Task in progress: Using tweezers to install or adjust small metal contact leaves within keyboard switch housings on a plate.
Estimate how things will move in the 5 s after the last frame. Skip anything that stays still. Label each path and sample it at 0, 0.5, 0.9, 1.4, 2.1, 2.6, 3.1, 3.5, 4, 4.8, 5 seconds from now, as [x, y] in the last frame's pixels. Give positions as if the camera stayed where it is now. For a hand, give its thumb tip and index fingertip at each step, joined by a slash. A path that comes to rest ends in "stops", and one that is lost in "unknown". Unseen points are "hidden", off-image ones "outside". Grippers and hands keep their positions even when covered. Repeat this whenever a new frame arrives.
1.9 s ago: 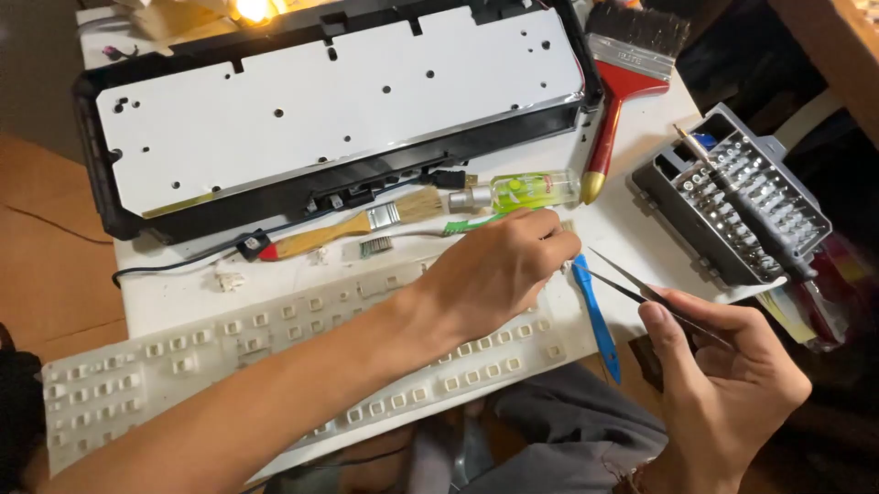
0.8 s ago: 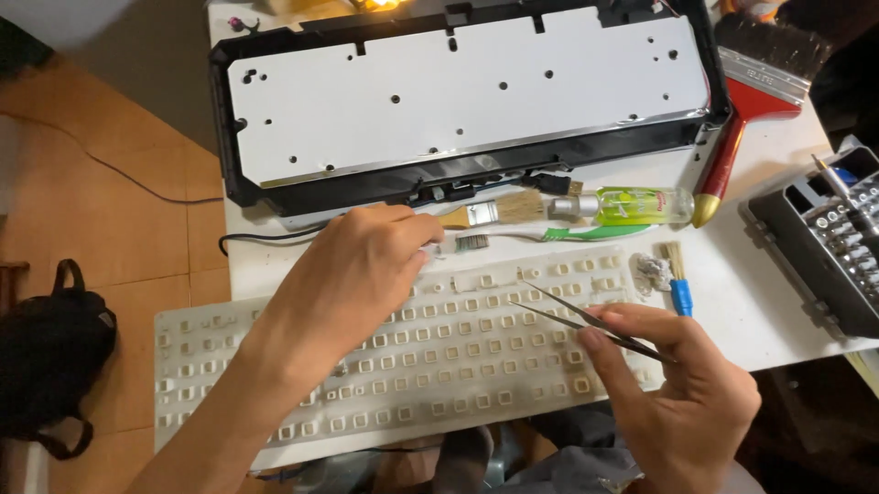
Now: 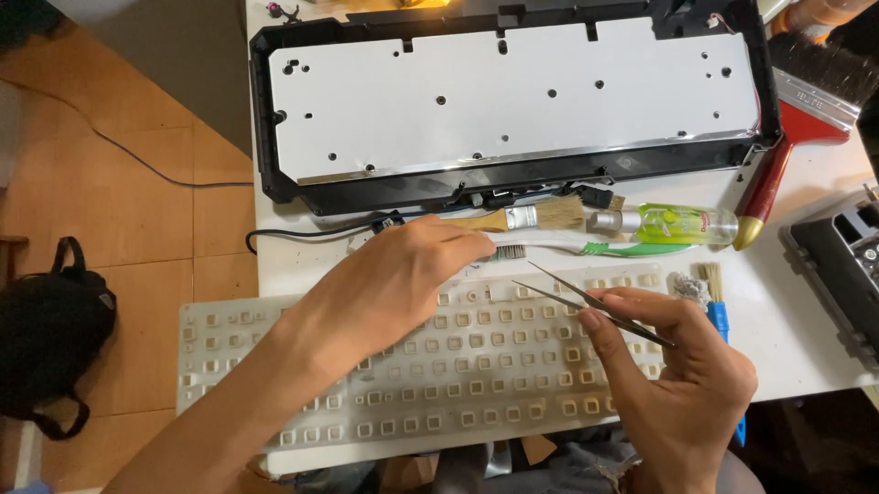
metal tweezers: [596, 306] [610, 318] [614, 323] [615, 324] [615, 323] [616, 324] [621, 323] [743, 333] [808, 372] [763, 368] [766, 371]
left hand: [411, 264]/[466, 274] [460, 263]/[497, 254] [453, 260]/[476, 289] [475, 262]/[488, 268] [459, 258]/[482, 264] [476, 265]/[477, 282] [446, 244]/[468, 276] [599, 270]/[617, 273] [644, 279]/[668, 311] [664, 291]/[682, 301] [662, 291]/[682, 299]
right hand: [589, 312]/[610, 305] [601, 320]/[624, 316] [605, 327]/[630, 321] [607, 328]/[629, 321] [606, 326]/[630, 319] [607, 327]/[631, 320] [615, 327]/[640, 323] [752, 341]/[786, 338] [803, 373]/[834, 372] [748, 371]/[776, 374] [751, 374]/[777, 376]

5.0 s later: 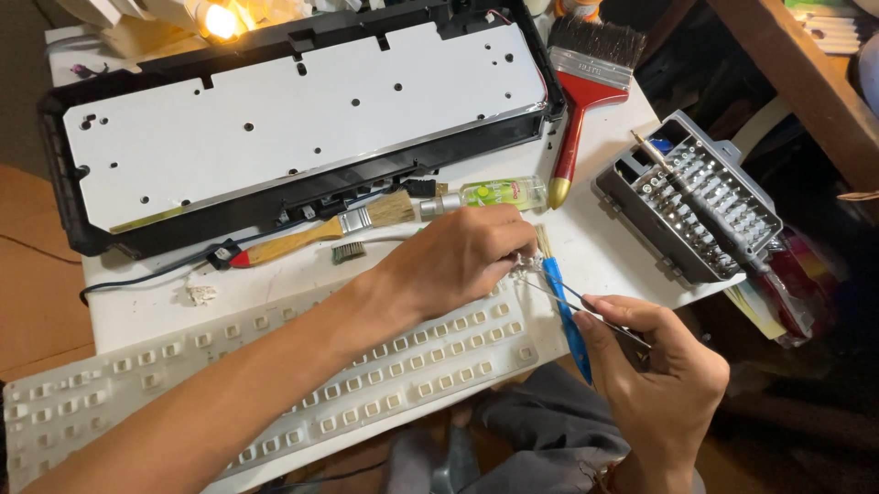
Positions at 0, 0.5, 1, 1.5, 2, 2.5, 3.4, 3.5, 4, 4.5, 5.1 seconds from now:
metal tweezers: [591, 310] [593, 319] [611, 313] [603, 313] [605, 320] [534, 366] [424, 313] [413, 301] [413, 280] [389, 347] [423, 338]
left hand: [508, 261]/[522, 263] [516, 259]/[532, 255] [500, 261]/[527, 269] [510, 289]/[546, 259] [517, 297]/[524, 300] [445, 340]/[434, 343] [365, 385]/[345, 374] [358, 379]/[343, 389] [320, 374]/[286, 315] [306, 471]/[302, 335] [328, 463]/[303, 333]
right hand: [581, 316]/[599, 313] [591, 325]/[609, 320] [611, 318]/[627, 314] [602, 318]/[616, 312] [609, 323]/[638, 316] [518, 373]/[526, 357] [425, 291]/[415, 302] [411, 280]/[406, 291] [405, 262]/[410, 259] [374, 336]/[377, 333] [411, 325]/[414, 323]

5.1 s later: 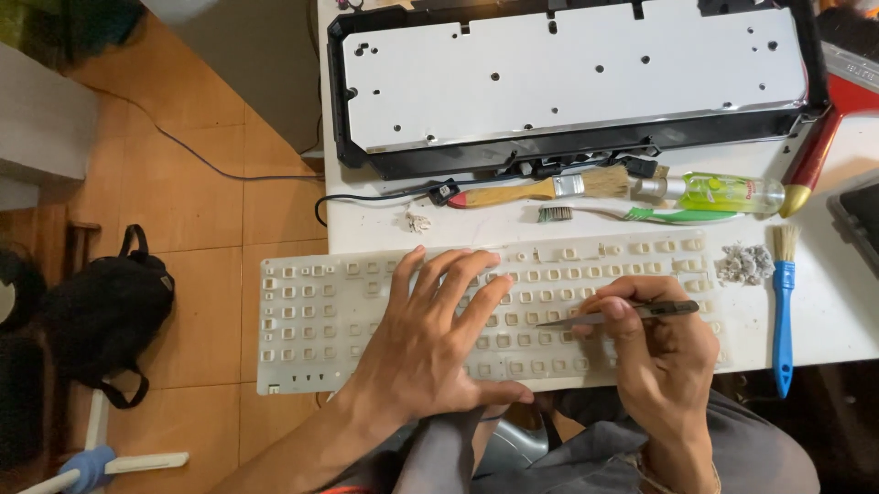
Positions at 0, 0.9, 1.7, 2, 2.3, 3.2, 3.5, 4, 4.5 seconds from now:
metal tweezers: [618, 314] [645, 309] [599, 288] [624, 263] [628, 263] [775, 361] [743, 419] outside outside
left hand: [532, 403]/[501, 282] [560, 393]/[520, 309] [400, 223]/[422, 211] [412, 224]/[425, 206] [409, 225]/[428, 207] [549, 288]/[554, 259] [521, 279]/[528, 244] [226, 382]/[244, 260] outside/[370, 408]
right hand: [612, 299]/[605, 298] [647, 291]/[639, 289] [588, 288]/[588, 277] [616, 259]/[616, 250] [623, 252]/[622, 245] [768, 353]/[762, 339] [710, 422]/[730, 396] outside outside

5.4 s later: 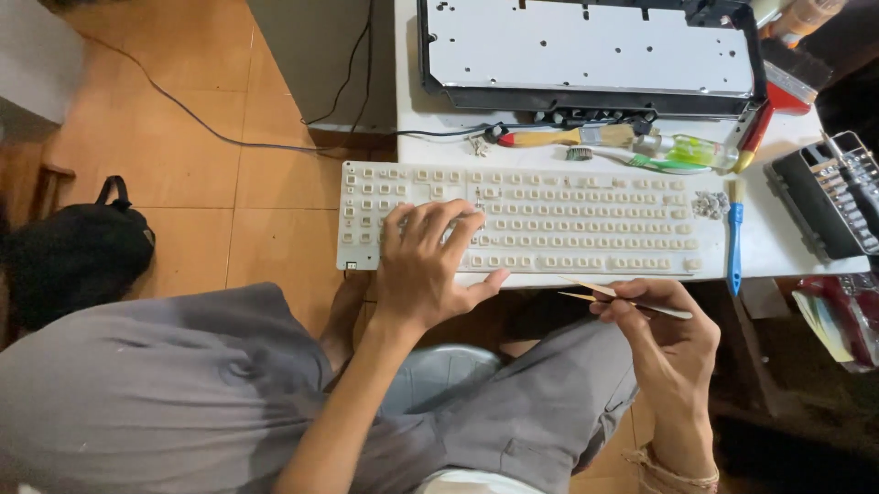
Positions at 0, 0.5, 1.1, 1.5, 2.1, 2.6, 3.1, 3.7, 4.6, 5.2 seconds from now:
metal tweezers: [626, 301] [604, 273] [606, 273] [598, 264] [687, 260] [612, 179] [578, 216] [553, 230] [577, 227] [732, 234]
left hand: [507, 266]/[478, 222] [504, 270]/[479, 222] [510, 271]/[480, 221] [512, 263]/[480, 219] [503, 264]/[481, 214] [507, 233]/[482, 196] [503, 217]/[479, 201] [464, 246]/[460, 170] [474, 272]/[461, 181] [563, 236]/[607, 224]
right hand: [614, 302]/[617, 295] [593, 272]/[593, 260] [592, 270]/[590, 261] [584, 274]/[589, 256] [663, 277]/[657, 259] [584, 203]/[570, 185] [571, 215]/[569, 208] [548, 229]/[547, 224] [575, 220]/[574, 218] [750, 224]/[730, 228]

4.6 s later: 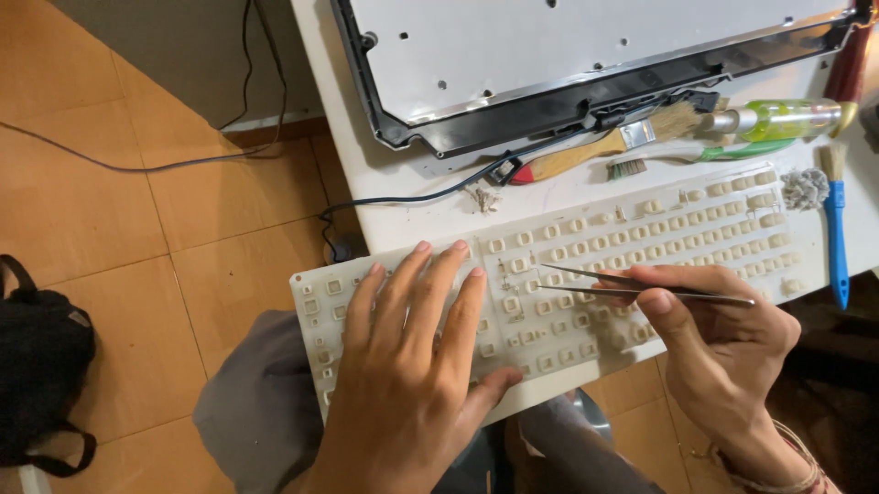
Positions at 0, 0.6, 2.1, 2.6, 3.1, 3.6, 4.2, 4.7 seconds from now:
metal tweezers: [646, 290] [871, 270] outside outside [804, 236] [632, 228] [636, 234] [639, 268]
left hand: [516, 376]/[476, 274] [628, 308]/[698, 295] [867, 157]/[861, 165] [761, 170]/[803, 174] [670, 180]/[692, 152] [488, 211]/[487, 186] [497, 193]/[499, 203] [485, 213]/[500, 213]
right hand: [644, 285]/[635, 272] outside/[861, 256] outside outside [786, 245]/[802, 229] [620, 238]/[627, 210] [624, 238]/[628, 215] [632, 267]/[634, 248]

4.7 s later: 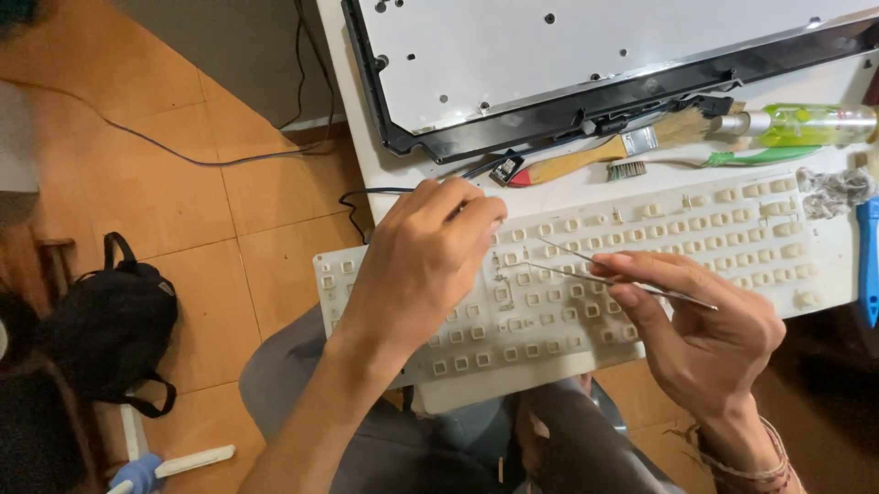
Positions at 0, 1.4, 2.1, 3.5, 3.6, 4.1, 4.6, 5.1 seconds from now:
metal tweezers: [621, 279] [593, 309] [598, 297] [591, 292] [587, 296] [594, 296] [591, 296] [620, 280]
left hand: [478, 221]/[488, 223] [497, 281]/[507, 260] [494, 282]/[507, 263] [490, 258]/[493, 268] [484, 259]/[484, 270] [457, 274]/[460, 296] [480, 277]/[470, 296] [492, 286]/[488, 302]
right hand: [615, 278]/[616, 259] [587, 304]/[579, 295] [590, 293]/[579, 283] [588, 294]/[589, 281] [582, 297]/[586, 285] [588, 295]/[588, 284] [586, 293]/[586, 282] [619, 276]/[611, 269]

